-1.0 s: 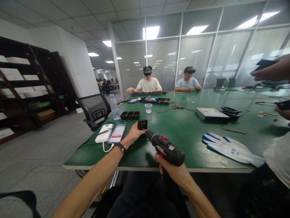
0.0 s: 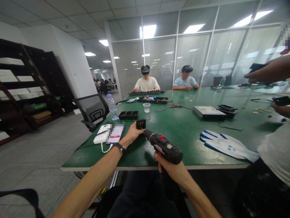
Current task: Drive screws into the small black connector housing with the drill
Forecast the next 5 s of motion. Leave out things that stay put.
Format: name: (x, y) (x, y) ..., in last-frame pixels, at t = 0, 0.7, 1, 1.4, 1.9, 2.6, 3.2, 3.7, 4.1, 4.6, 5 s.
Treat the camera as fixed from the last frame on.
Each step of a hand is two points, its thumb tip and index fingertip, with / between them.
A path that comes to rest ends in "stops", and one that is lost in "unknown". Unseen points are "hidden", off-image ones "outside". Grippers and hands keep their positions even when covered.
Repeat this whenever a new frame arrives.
right hand: (155, 155)/(156, 162) (155, 155)/(158, 163) (156, 155)/(159, 166) (155, 155)/(161, 167) (155, 155)/(160, 166) (155, 155)/(160, 166) (156, 155)/(158, 161) (155, 155)/(159, 166) (155, 155)/(161, 166) (155, 155)/(159, 164) (155, 154)/(158, 163)

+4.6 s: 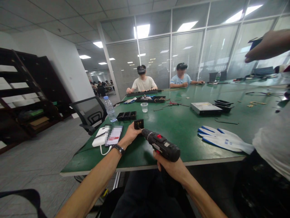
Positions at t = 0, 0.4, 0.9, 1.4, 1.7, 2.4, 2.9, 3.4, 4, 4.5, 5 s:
right hand: (154, 154)/(158, 163) (153, 153)/(157, 162) (153, 154)/(158, 163) (154, 153)/(157, 163) (154, 154)/(158, 164) (153, 153)/(157, 161) (154, 153)/(152, 153) (154, 153)/(152, 153) (153, 154)/(157, 160) stops

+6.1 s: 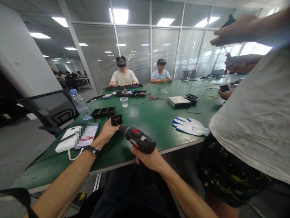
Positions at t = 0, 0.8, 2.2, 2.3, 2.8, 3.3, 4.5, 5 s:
right hand: (133, 150)/(136, 153) (132, 149)/(138, 159) (132, 150)/(134, 154) (132, 151)/(133, 153) (132, 151)/(134, 155) stops

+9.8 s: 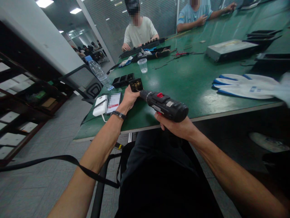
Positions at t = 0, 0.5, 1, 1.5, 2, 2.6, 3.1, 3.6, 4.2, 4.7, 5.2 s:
right hand: (155, 117)/(159, 119) (155, 117)/(160, 119) (156, 116)/(161, 120) (155, 117)/(161, 120) (155, 115)/(154, 115) (155, 116)/(157, 121) (155, 116)/(161, 124) (155, 116)/(157, 120) (154, 116)/(159, 122) (155, 116)/(159, 122) (154, 116)/(161, 124)

